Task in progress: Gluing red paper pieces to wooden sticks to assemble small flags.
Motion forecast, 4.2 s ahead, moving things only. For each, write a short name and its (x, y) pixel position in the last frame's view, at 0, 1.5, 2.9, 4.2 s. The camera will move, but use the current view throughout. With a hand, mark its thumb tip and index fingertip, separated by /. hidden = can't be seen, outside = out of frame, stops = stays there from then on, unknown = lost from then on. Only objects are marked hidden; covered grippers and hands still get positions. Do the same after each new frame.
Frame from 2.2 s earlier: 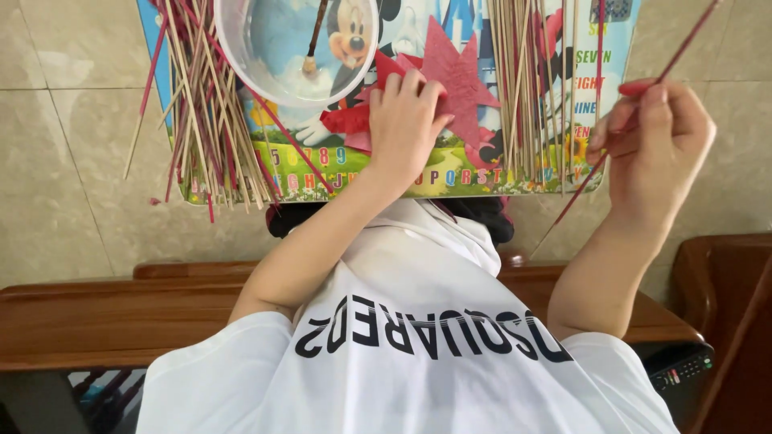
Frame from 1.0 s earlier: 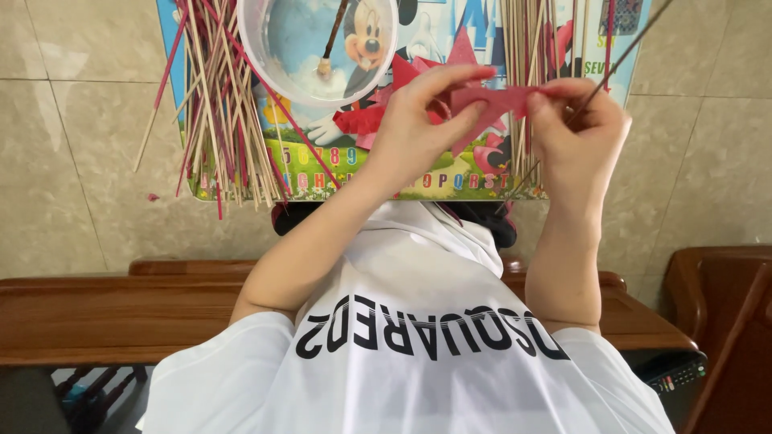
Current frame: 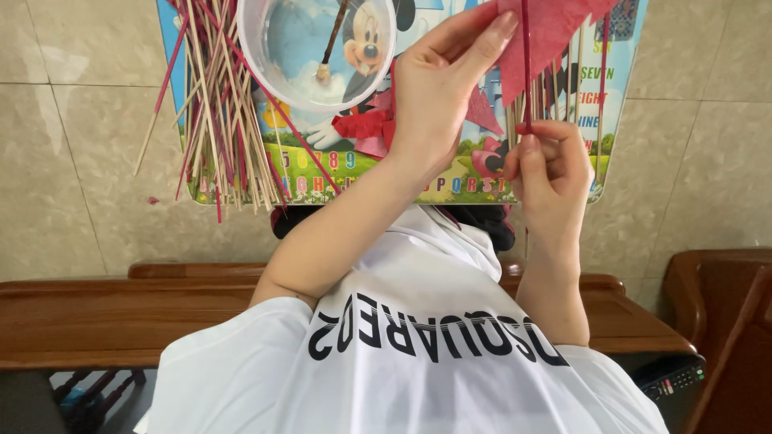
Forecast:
red-dyed wooden stick: (527, 96) (525, 112) stops
red paper triangle: (545, 27) (549, 39) (559, 44) (514, 45)
left hand: (498, 33)/(502, 10) (507, 30)/(511, 9) (515, 66)/(527, 39) (466, 27)/(480, 24)
right hand: (529, 139)/(528, 130) (530, 134)/(530, 126) (534, 133)/(539, 130) (511, 90)/(526, 96)

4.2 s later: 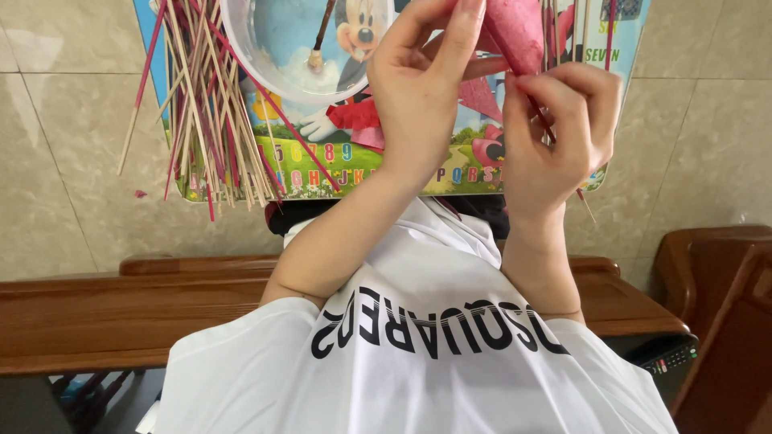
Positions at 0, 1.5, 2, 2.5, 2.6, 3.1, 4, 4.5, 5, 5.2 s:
red-dyed wooden stick: (531, 102) (523, 84) (518, 84) (518, 81) (518, 84) (518, 87) (536, 71) (539, 73) (535, 77) (530, 78)
left hand: (466, 8)/(480, 4) (469, 19)/(486, 7) (477, 25)/(483, 6) (477, 34)/(489, 15) (480, 40)/(494, 18) (480, 45)/(477, 35) (481, 39)/(473, 32) (476, 34)/(471, 29) (464, 30)/(470, 26) (461, 27)/(468, 25)
right hand: (512, 75)/(530, 82) (516, 84)/(526, 82) (511, 89)/(523, 88) (517, 90)/(526, 95) (518, 96)/(527, 103) (518, 95)/(531, 95) (503, 85)/(513, 60) (519, 68)/(539, 71) (536, 80)/(544, 74) (529, 81)/(538, 77)

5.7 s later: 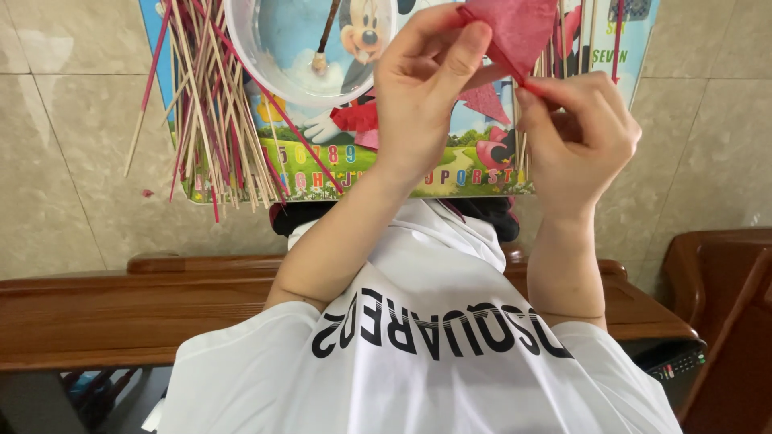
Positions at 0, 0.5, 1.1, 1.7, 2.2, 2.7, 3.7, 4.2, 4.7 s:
red-dyed wooden stick: (523, 84) (522, 80) (527, 73) (523, 71) (512, 82) (510, 82) (162, 111) hidden hidden
red paper triangle: (516, 27) (535, 27) (538, 7) (525, 12) (513, 16) (507, 15) outside hidden hidden
left hand: (473, 39)/(476, 19) (507, 58)/(503, 44) (515, 64)/(517, 46) (489, 24)/(486, 13) (471, 5)/(475, 5) (473, 7)/outside outside unknown
right hand: (524, 84)/(533, 80) (522, 83)/(527, 75) (529, 79)/(528, 74) (522, 80)/(531, 81) (510, 90)/(517, 91) (510, 90)/(515, 90) (448, 113)/(435, 80) (452, 102)/(439, 79) (516, 49)/(519, 25)

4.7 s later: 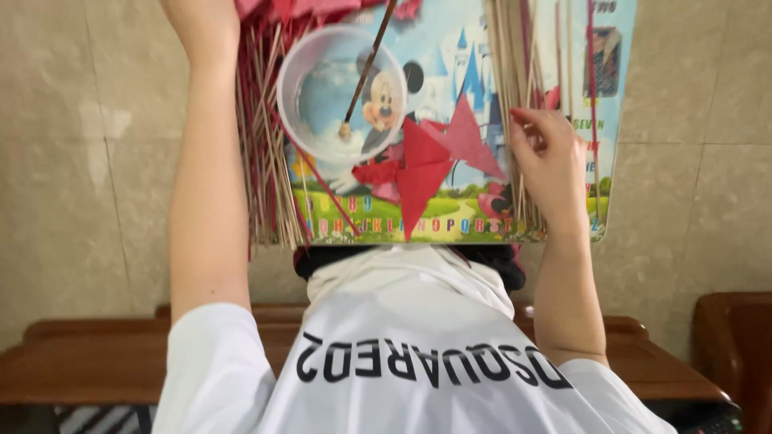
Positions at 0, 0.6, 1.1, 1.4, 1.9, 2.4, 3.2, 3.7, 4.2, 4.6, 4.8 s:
dark-handled glue brush: (379, 39) (379, 39) (379, 39) (379, 39) (379, 39) (379, 39) (379, 39) (379, 39) (402, 118) (496, 155) (488, 158)
plain wooden stick: hidden hidden hidden hidden hidden hidden (601, 101) (485, 118) (285, 157) (294, 154) (295, 159)
red-dyed wooden stick: (592, 84) (592, 84) (592, 84) (592, 84) (591, 129) (597, 144) hidden hidden hidden hidden hidden
plain wooden stick: hidden hidden (553, 91) (511, 83) hidden hidden hidden hidden hidden hidden hidden
right hand: (510, 131)/(511, 113) (524, 111)/(536, 96) (541, 113)/(549, 106) (506, 144)/(504, 131) (586, 142)/(594, 135) (613, 115)/(614, 111) (584, 109)/(592, 111) (480, 152)/(485, 143) (381, 106)/(385, 100) (491, 156)/(470, 149) (491, 174)/(474, 156)

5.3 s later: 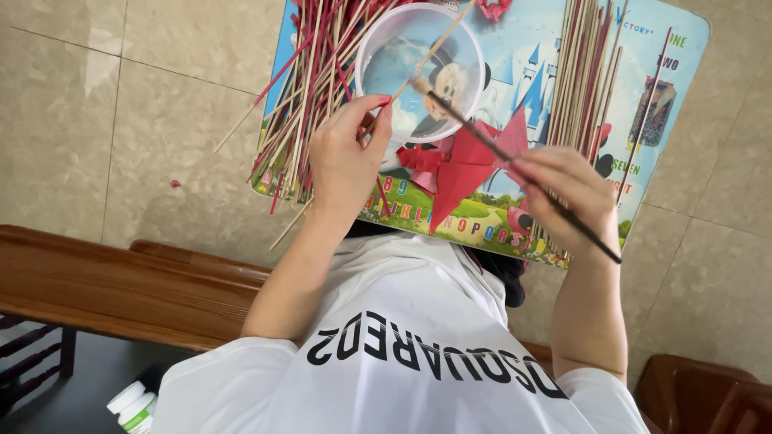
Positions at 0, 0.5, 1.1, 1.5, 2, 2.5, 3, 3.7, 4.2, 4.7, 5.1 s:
dark-handled glue brush: (519, 169) (552, 140) (551, 140) (561, 122) (543, 145) (540, 149) (563, 151) (565, 168) (546, 174) (521, 191) (541, 171)
plain wooden stick: (381, 111) (384, 113) (386, 114) (386, 114) (388, 114) (389, 115) (386, 116) (393, 117) stops
left hand: (388, 111)/(383, 102) (392, 114)/(388, 102) (394, 116)/(391, 101) (395, 117)/(392, 103) (397, 117)/(394, 104) (397, 117)/(393, 105) (395, 117)/(392, 103) (401, 118)/(398, 103) (403, 120)/(402, 105) stops
right hand: (533, 183)/(525, 160) (567, 156)/(557, 141) (568, 153)/(555, 138) (579, 147)/(571, 127) (560, 167)/(562, 141) (548, 175)/(548, 153) (558, 166)/(558, 166) (564, 177)/(570, 168) (568, 173)/(571, 166) (530, 187)/(542, 191) (542, 183)/(552, 182)

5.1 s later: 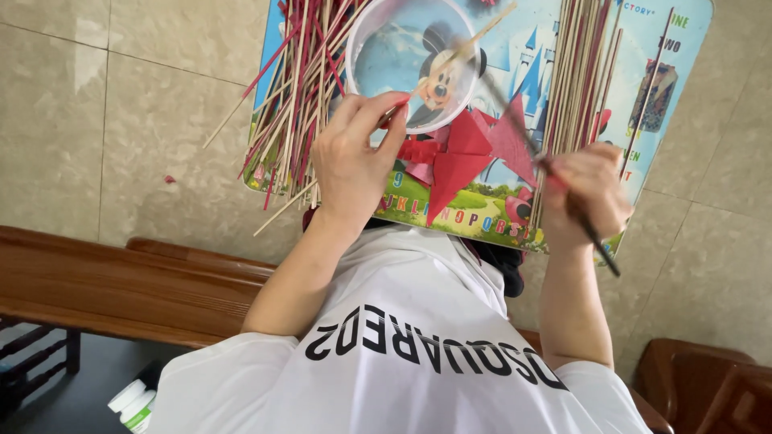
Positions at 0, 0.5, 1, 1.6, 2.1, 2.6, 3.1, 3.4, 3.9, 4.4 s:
pinkish-red paper triangle: (509, 139) (509, 139) (509, 139) (509, 139) (509, 142) (567, 184) (532, 187) (533, 186) (562, 167) (540, 103)
dark-handled glue brush: (543, 163) (565, 134) (513, 78) (519, 54) stops
plain wooden stick: (392, 112) (393, 115) (429, 107) (576, 200) (629, 202) (625, 175) (633, 178) (642, 171) (683, 173) (660, 136)
left hand: (401, 113)/(401, 95) (400, 116)/(399, 99) (427, 116)/(423, 103) (526, 162)/(530, 144) (519, 172)/(535, 157) (557, 187)/(571, 172) (548, 174)/(560, 152) (548, 196)/(557, 170) (582, 229)/(601, 179) (576, 124)/(573, 125)
right hand: (544, 175)/(555, 174) (564, 154)/(569, 158) (511, 81)/(514, 93) (583, 211)/(573, 200) (626, 220)/(610, 212) (625, 198)/(581, 191) (588, 185)/(585, 183) (585, 191)/(589, 181) (616, 178)/(615, 175) (615, 180)/(594, 160)

